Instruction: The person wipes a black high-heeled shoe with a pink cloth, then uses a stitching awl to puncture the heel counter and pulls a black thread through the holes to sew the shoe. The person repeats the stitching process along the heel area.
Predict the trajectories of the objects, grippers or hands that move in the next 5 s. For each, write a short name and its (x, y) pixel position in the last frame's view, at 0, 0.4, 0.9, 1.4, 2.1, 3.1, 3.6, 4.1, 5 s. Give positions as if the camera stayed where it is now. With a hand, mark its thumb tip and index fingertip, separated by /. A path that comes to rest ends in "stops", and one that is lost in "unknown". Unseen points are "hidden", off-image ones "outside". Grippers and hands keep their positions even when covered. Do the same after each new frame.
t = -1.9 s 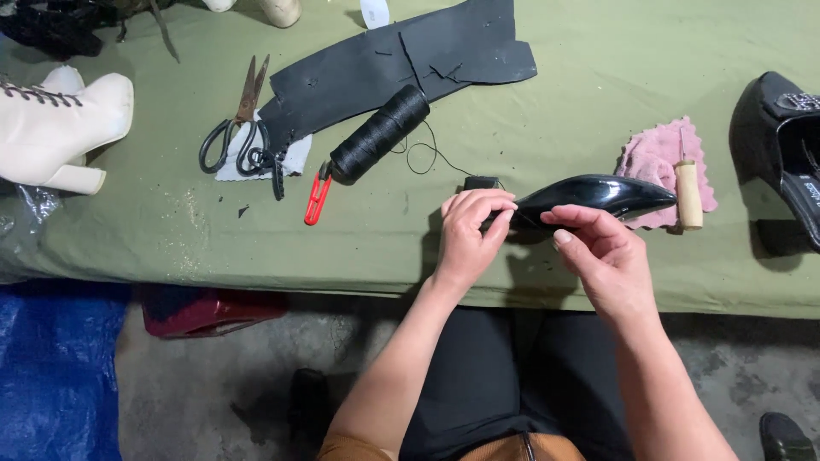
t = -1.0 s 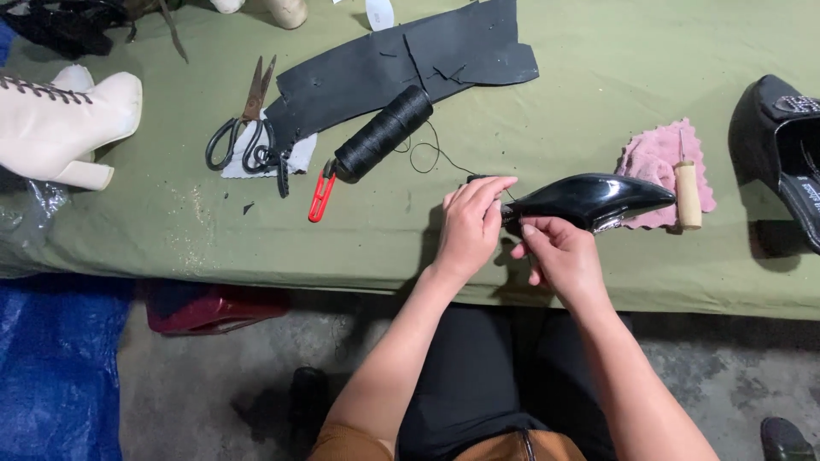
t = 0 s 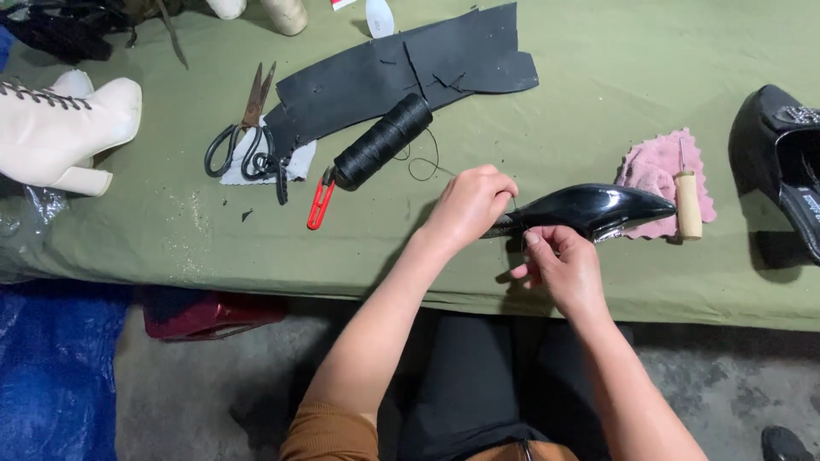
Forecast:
left hand: (502, 192)/(512, 197) (494, 174)/(504, 172) (498, 176)/(506, 170) (510, 225)/(515, 204) (507, 227)/(512, 196) (500, 247)/(511, 236) unknown
right hand: (530, 233)/(525, 233) (535, 231)/(532, 231) (544, 234)/(538, 233) (550, 243)/(545, 238) (558, 246)/(553, 243) (574, 252)/(567, 251) (565, 250)/(557, 248) (567, 253)/(562, 256) (573, 263)/(572, 257)

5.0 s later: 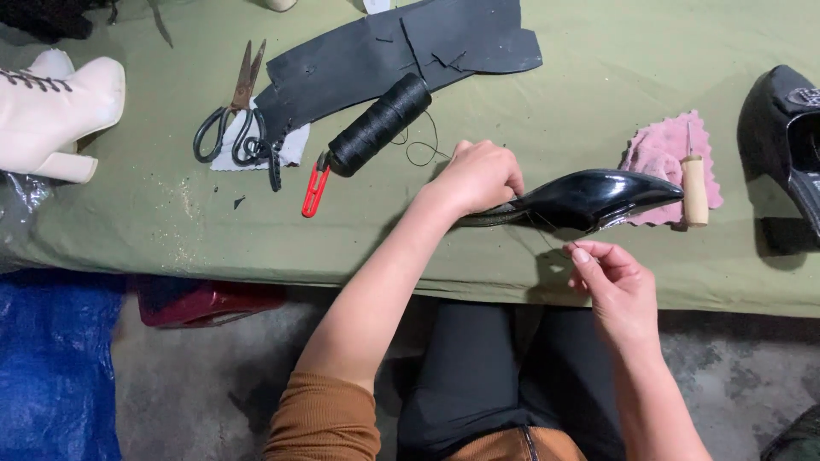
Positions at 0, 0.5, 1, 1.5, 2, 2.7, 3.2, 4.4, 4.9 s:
strand of black thread: (521, 201) (519, 191) (519, 180) (518, 174) (517, 157) (528, 162) (524, 139) (541, 141) (544, 143)
left hand: (500, 186)/(519, 197) (512, 176)/(518, 182) (512, 158)/(521, 158) (505, 143)/(521, 152) (502, 111)/(518, 114) (519, 84)/(531, 74) (512, 179)/(496, 190) (511, 213)/(515, 194) (509, 211)/(511, 198)
right hand: (577, 250)/(576, 244) (567, 255)/(568, 242) (568, 256)/(568, 242) (616, 242)/(613, 231) (608, 214)/(607, 199) (524, 148)/(532, 152) (533, 122)/(536, 134) (577, 132)/(581, 138) (579, 135)/(585, 141)

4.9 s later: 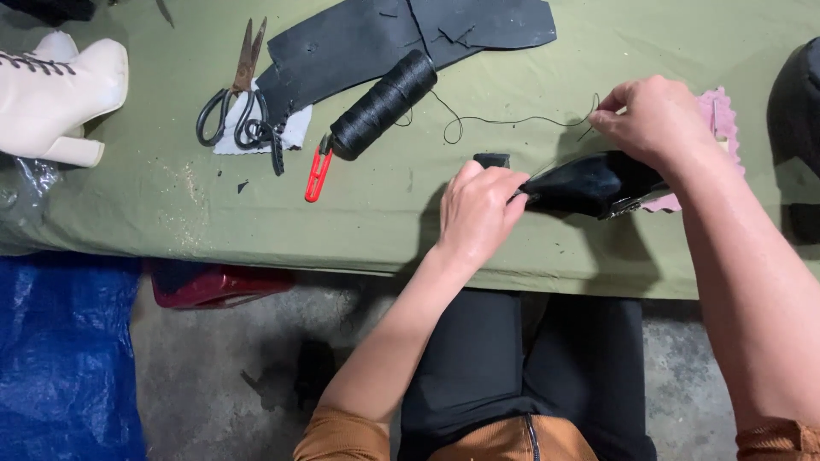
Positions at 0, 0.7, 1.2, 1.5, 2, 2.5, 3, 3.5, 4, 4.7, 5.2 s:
glossy black pointed high-heeled shoe: (586, 184) (586, 145) (585, 140) (588, 138) (589, 160) (590, 172) (592, 172) (594, 171) (596, 169) (599, 171) (585, 178)
strand of black thread: (557, 123) (539, 116) (539, 116) (539, 116) (539, 116) (539, 116) (539, 116) (540, 113) (543, 111) stops
left hand: (518, 196)/(521, 182) (531, 153)/(540, 156) (531, 155)/(538, 144) (530, 158)/(537, 144) (525, 183)/(531, 163) (513, 179)/(523, 171) (514, 174)/(513, 197) (526, 168)/(528, 184) (530, 161)/(538, 166) (547, 160)/(556, 158) (550, 157)/(554, 164)
right hand: (595, 115)/(602, 121) (563, 174)/(567, 168) (557, 155)/(553, 157) (559, 155)/(555, 156) (555, 178)/(554, 183) (547, 192)/(547, 193) (546, 193)/(547, 195) (545, 194)/(547, 194) (544, 194)/(545, 194) (540, 204)/(541, 203) (597, 155)/(602, 138)

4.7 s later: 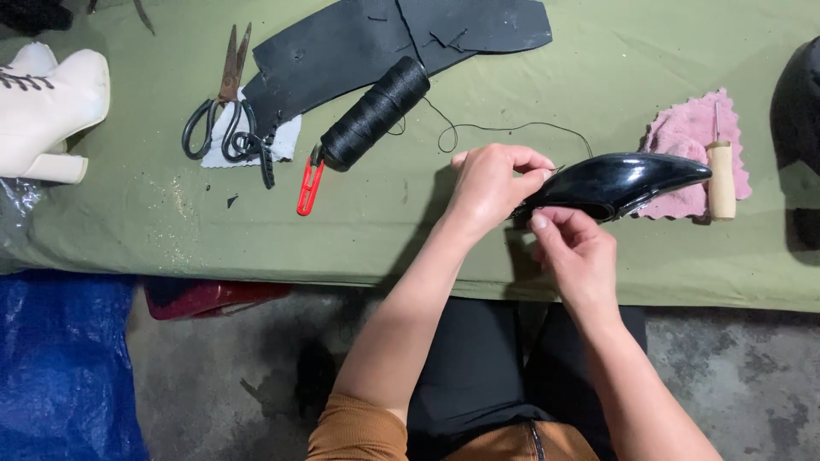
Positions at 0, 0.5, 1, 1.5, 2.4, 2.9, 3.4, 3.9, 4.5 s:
glossy black pointed high-heeled shoe: (598, 184) (585, 192) (591, 202) (596, 202) (589, 201) (589, 198) (587, 197) (587, 198) (596, 174)
left hand: (544, 173)/(553, 171) (547, 171)/(552, 177) (551, 176)/(553, 175) (545, 174)/(555, 156) (527, 214)/(535, 183) (523, 207)/(536, 185) (524, 205)/(534, 188) (525, 206)/(533, 188) (533, 185)/(539, 166)
right hand: (539, 218)/(539, 217) (597, 170)/(602, 153) (557, 172)/(561, 170) (563, 162)/(566, 168) (559, 151)/(568, 158) (563, 156)/(573, 161) (564, 148)/(573, 154) (561, 148)/(572, 150) (759, 148)/(772, 127)

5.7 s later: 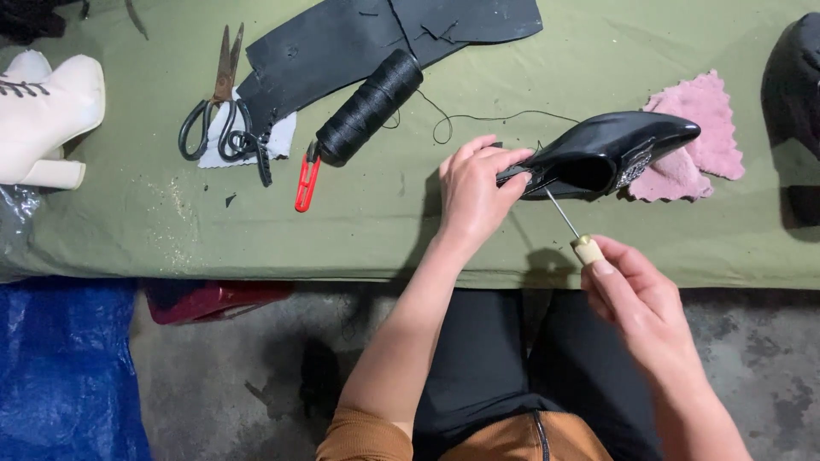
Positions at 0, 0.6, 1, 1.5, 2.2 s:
wooden-handled stitching awl: (586, 248) (571, 232) (593, 218) (583, 198) (587, 191)
left hand: (524, 175)/(530, 154) (524, 177)/(531, 153) (525, 171)/(531, 149) (529, 149)/(530, 133) (533, 150)/(533, 135)
right hand: (599, 262)/(581, 242) (577, 251)/(573, 225) (597, 229)/(588, 210) (589, 213)/(580, 192) (593, 204)/(584, 184)

